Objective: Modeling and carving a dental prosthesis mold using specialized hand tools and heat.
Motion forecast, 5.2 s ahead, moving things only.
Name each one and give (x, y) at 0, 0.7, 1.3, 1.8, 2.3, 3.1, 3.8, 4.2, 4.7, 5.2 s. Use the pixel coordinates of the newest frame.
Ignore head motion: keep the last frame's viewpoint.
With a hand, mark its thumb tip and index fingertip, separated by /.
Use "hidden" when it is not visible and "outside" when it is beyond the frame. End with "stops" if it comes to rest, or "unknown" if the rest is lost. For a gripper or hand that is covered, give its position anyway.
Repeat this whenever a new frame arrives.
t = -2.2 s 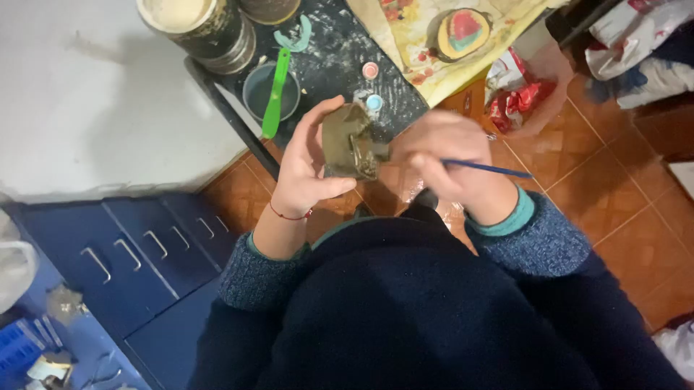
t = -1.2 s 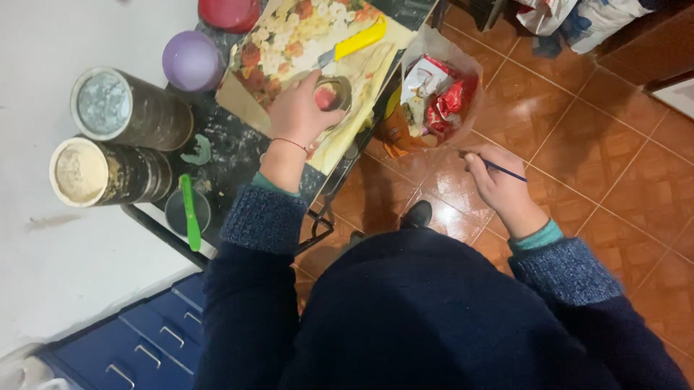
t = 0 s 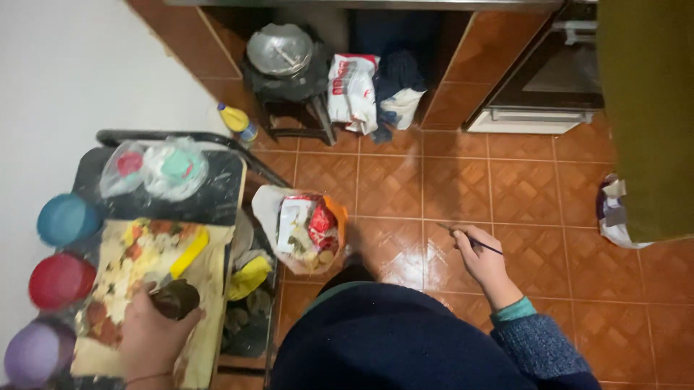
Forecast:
small brass flask ring: (176, 299) (291, 65) outside outside outside outside stops
small flask base with pink palate mold: (173, 304) (290, 64) outside outside outside outside stops
blue-handled paintbrush: (474, 239) (487, 52) outside outside outside outside outside outside outside outside
left hand: (201, 308)/(155, 284) (303, 72)/(280, 36) outside outside outside outside outside outside outside outside
right hand: (456, 233)/(453, 230) (476, 51)/(470, 39) outside outside outside outside outside outside outside outside

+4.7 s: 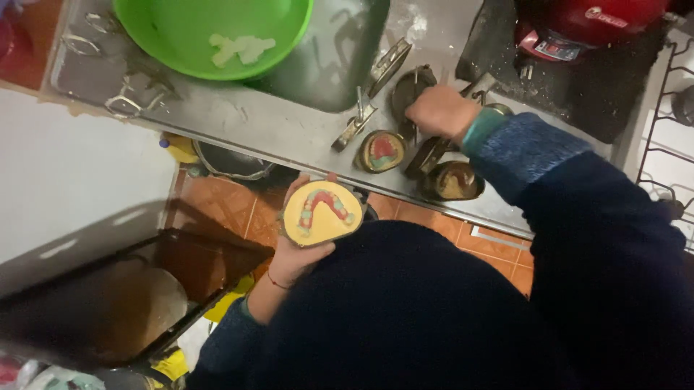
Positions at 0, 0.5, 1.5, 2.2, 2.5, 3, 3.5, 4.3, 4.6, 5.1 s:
blue-handled paintbrush: (416, 97) (413, 97) hidden outside outside outside outside outside stops
large flask base with U-shaped denture mold: (322, 213) (311, 227) (323, 311) outside outside outside outside outside outside outside
large brass flask ring: (412, 95) (410, 93) (413, 174) outside outside outside outside stops
left hand: (333, 249)/(306, 178) (325, 260)/(296, 190) (349, 350)/(293, 288) outside outside outside outside outside outside outside
right hand: (422, 116)/(419, 113) (428, 114)/(426, 112) (441, 198)/(423, 148) outside outside outside outside outside outside outside

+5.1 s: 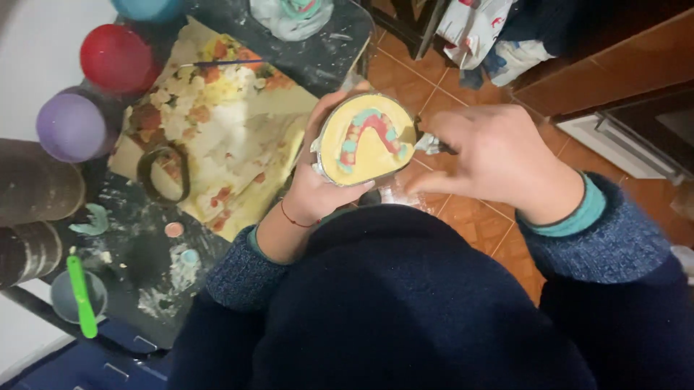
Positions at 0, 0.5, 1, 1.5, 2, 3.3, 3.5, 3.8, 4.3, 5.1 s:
large flask base with U-shaped denture mold: (367, 139) (401, 112) (392, 99) (373, 93) (367, 96) (369, 98) (367, 94) (368, 101) (393, 97) (380, 102)
yellow utility knife: (455, 145) (502, 107) (488, 105) (467, 105) (460, 109) (462, 108) (448, 95) (432, 88) (431, 104) (419, 107)
left hand: (372, 183)/(343, 96) (408, 158)/(381, 67) (405, 146)/(375, 42) (390, 129)/(360, 54) (389, 127)/(350, 60) (394, 134)/(354, 67) (396, 130)/(345, 57) (388, 131)/(349, 79) (368, 175)/(378, 50) (337, 83)/(375, 53)
right hand: (410, 193)/(442, 138) (434, 168)/(486, 111) (421, 158)/(458, 102) (406, 144)/(423, 86) (396, 136)/(432, 100) (400, 136)/(431, 107) (400, 124)/(424, 89) (414, 90)/(423, 72) (421, 89)/(414, 69) (426, 95)/(427, 96)

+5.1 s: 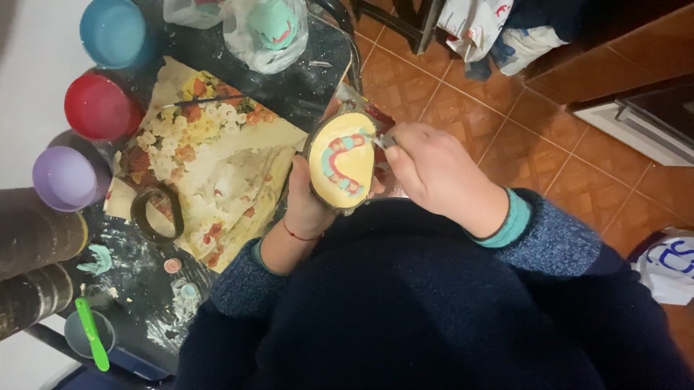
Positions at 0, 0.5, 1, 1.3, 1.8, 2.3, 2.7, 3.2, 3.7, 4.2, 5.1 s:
large flask base with U-shaped denture mold: (344, 159) (347, 159) (348, 164) (349, 165) (351, 172) (356, 177) (356, 175) (350, 180) (345, 178) (333, 163) (335, 171)
yellow utility knife: (395, 147) (390, 147) (387, 150) (388, 151) (398, 162) (397, 164) (396, 155) (395, 160) (410, 127) (397, 130) (379, 153)
left hand: (288, 156)/(340, 101) (296, 158)/(367, 140) (322, 177)/(340, 115) (325, 179)/(341, 118) (305, 162)/(362, 123) (317, 166)/(364, 132) (336, 173)/(358, 128) (313, 167)/(366, 147) (296, 166)/(361, 144) (280, 151)/(353, 133) (305, 194)/(319, 119)
right hand: (390, 152)/(394, 148) (383, 146)/(396, 152) (379, 153)/(392, 160) (380, 153)/(389, 162) (393, 161)/(404, 166) (395, 167)/(412, 166) (388, 161)/(405, 166) (386, 167)/(402, 158) (389, 133)/(405, 122) (390, 138)/(400, 124) (371, 161)/(377, 150)

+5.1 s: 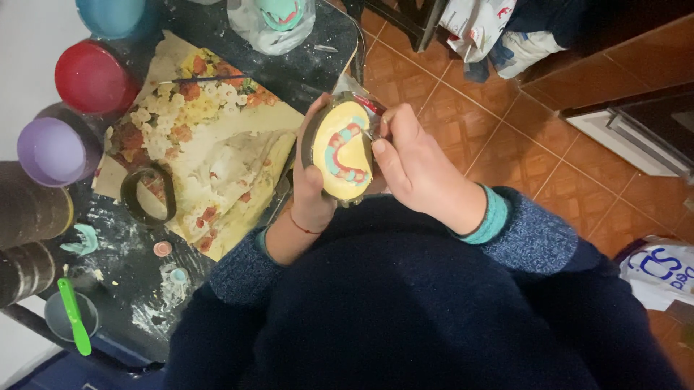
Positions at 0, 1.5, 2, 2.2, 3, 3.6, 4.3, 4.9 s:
large flask base with U-shaped denture mold: (342, 151) (341, 164) (346, 162) (350, 160) (345, 155) (336, 141) (337, 129) (344, 132)
yellow utility knife: (386, 135) (392, 139) (388, 141) (387, 139) (417, 151) (388, 137) (404, 152) (422, 136)
left hand: (312, 171)/(326, 98) (303, 174)/(335, 112) (303, 164)/(348, 111) (311, 167)/(350, 110) (301, 143)/(359, 136) (286, 129)/(338, 117) (296, 111)/(333, 87) (297, 106)/(350, 102)
right hand: (378, 143)/(384, 133) (381, 146)/(388, 135) (379, 155)/(390, 137) (380, 150)/(390, 135) (390, 125)/(394, 124) (382, 145)/(385, 132) (361, 204)/(404, 150) (355, 197)/(395, 134)

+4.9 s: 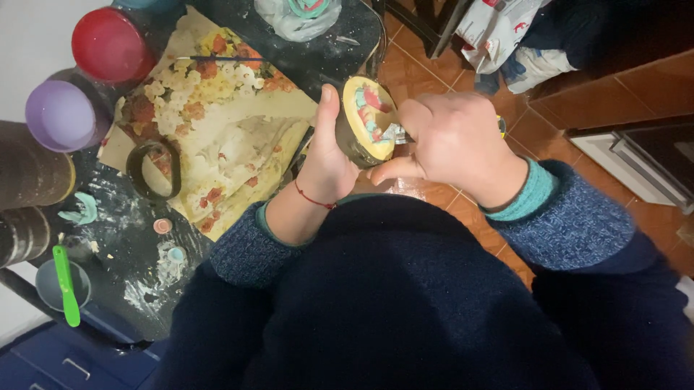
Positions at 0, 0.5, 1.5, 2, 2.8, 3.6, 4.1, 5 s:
large flask base with U-shaped denture mold: (367, 120) (361, 116) (359, 118) (360, 117) (357, 112) (353, 100) (360, 130) (364, 128)
yellow utility knife: (447, 130) (442, 134) (445, 128) (442, 132) (448, 133) (430, 110) (431, 110) (415, 139)
left hand: (324, 89)/(375, 92) (326, 88)/(367, 90) (334, 96)/(352, 86) (334, 95)/(348, 87) (355, 112)/(331, 68) (366, 151)/(319, 50) (362, 179)/(340, 76) (373, 173)/(351, 80)
right hand: (374, 185)/(419, 126) (369, 171)/(413, 129) (378, 170)/(411, 123) (377, 161)/(411, 128) (385, 159)/(413, 127) (401, 128)/(420, 96) (418, 116)/(421, 96) (409, 145)/(422, 145)

